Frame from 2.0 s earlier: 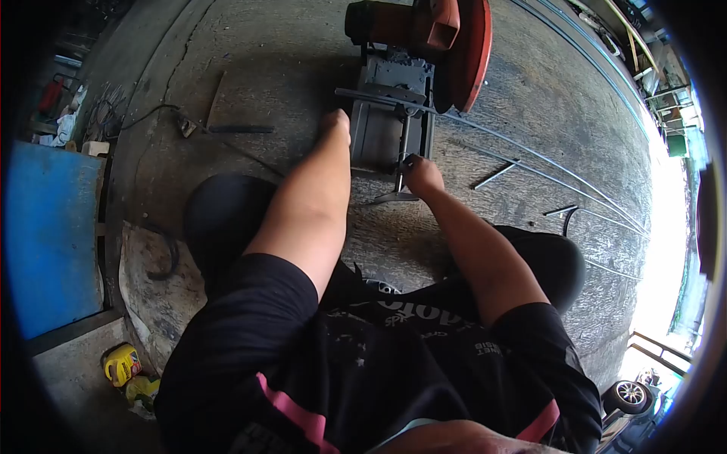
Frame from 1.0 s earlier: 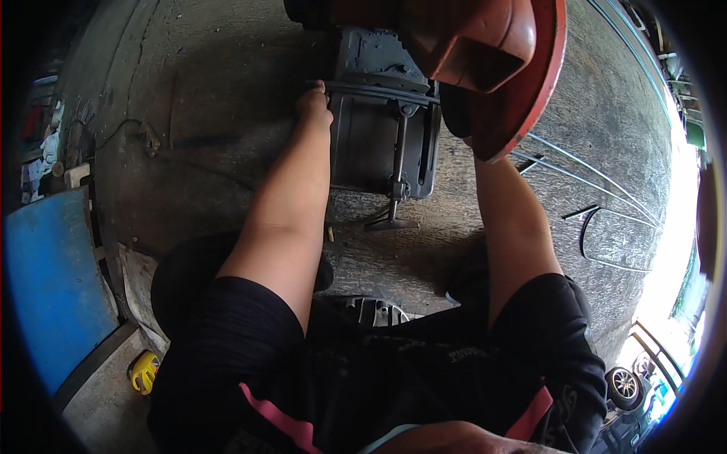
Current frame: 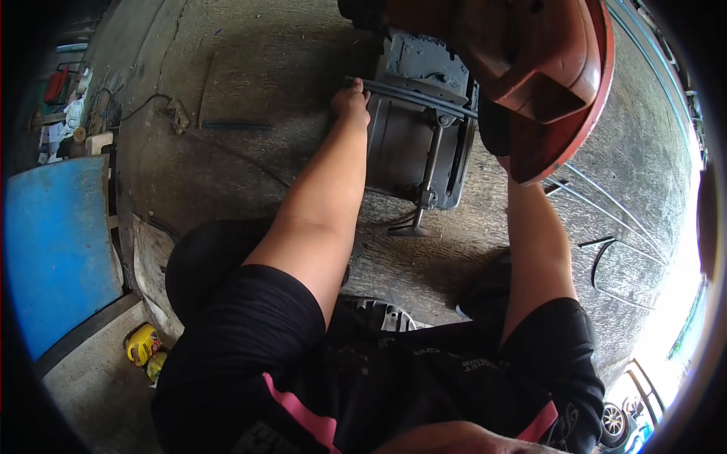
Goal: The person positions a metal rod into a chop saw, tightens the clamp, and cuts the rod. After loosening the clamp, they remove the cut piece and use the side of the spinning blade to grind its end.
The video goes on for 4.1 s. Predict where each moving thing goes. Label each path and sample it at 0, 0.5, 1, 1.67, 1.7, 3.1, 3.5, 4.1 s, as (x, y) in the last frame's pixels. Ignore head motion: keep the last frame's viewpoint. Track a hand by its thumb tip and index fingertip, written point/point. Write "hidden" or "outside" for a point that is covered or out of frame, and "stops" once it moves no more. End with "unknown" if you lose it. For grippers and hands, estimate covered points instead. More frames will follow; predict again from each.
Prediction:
red chop saw head: (525, 62) (525, 62) (525, 62) (525, 62) (525, 62) (526, 66) (492, 96) (482, 101)
bunch of long metal rods: (569, 173) (564, 168) (564, 167) (563, 167) (563, 167) (567, 168) (592, 194) (588, 188)
right hand: (520, 129)/(518, 136) (520, 127)/(518, 135) (520, 129)/(518, 139) (522, 126)/(523, 139) (522, 125)/(524, 139) (595, 10)/outside (564, 109)/(582, 61) (550, 124)/(568, 91)

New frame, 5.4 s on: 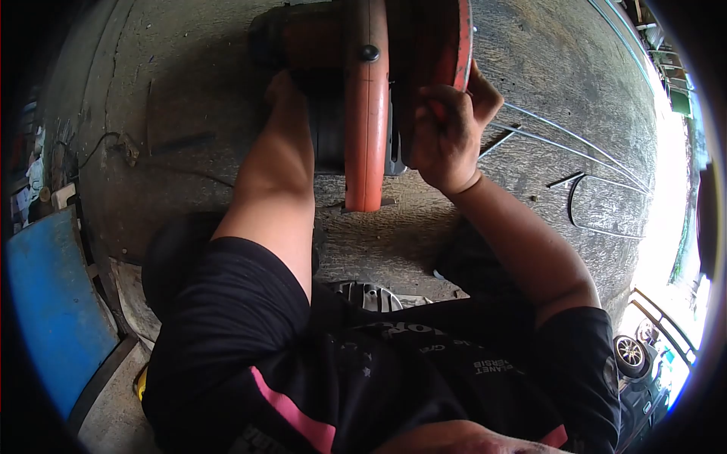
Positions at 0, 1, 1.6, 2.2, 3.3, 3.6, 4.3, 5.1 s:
left hand: (303, 77)/(293, 75) (300, 79)/(290, 72) (300, 79)/(288, 71) (294, 66)/(280, 67) (286, 71)/(270, 73) (286, 70)/(269, 72) (287, 68)/(270, 71) (278, 75)/(271, 73)

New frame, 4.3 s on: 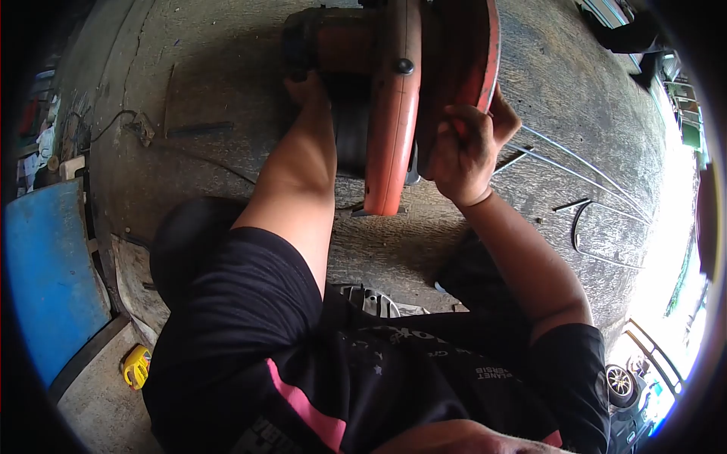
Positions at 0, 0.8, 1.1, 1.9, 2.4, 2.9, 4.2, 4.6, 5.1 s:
red chop saw head: (404, 84) (403, 84) (403, 84) (404, 81) (405, 80) (404, 79) (404, 62) (402, 68) (402, 70)

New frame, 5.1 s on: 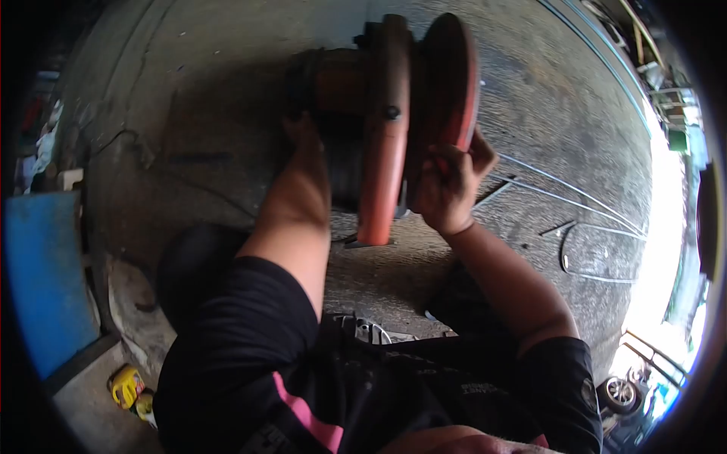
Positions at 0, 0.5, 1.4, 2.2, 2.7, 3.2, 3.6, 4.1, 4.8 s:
left hand: (306, 113)/(287, 110) (304, 111)/(294, 108) (305, 111)/(294, 107) (306, 110)/(293, 107) (308, 111)/(307, 111) stops
right hand: (431, 166)/(430, 149) (433, 160)/(433, 147) (431, 163)/(433, 147) (434, 163)/(433, 148) (429, 161)/(431, 148) (432, 162)/(433, 147) (432, 161)/(433, 147) (432, 164)/(433, 148) (437, 152)/(440, 134)

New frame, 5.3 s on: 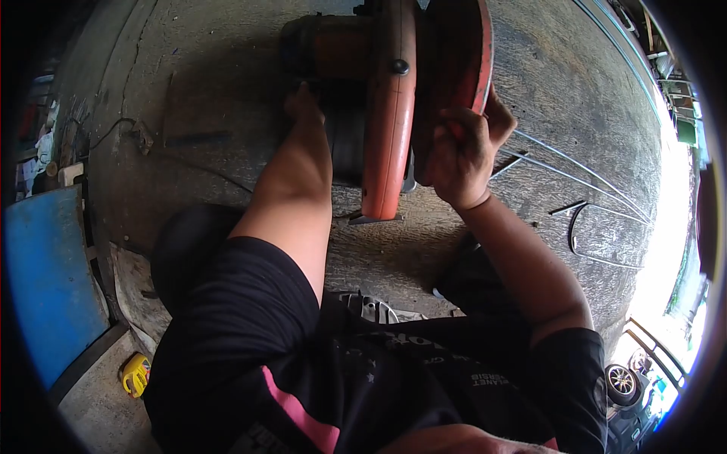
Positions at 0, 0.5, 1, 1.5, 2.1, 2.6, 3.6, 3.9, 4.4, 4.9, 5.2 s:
left hand: (306, 82)/(305, 83) (301, 83)/(305, 82) (310, 84)/(307, 86) (303, 76)/(308, 82) (307, 79)/(307, 84) (306, 75)/(308, 83) (305, 76)/(290, 80) (307, 77)/(291, 81) (305, 82)/(284, 78) (305, 79)/(292, 79) (303, 80)/(291, 80)

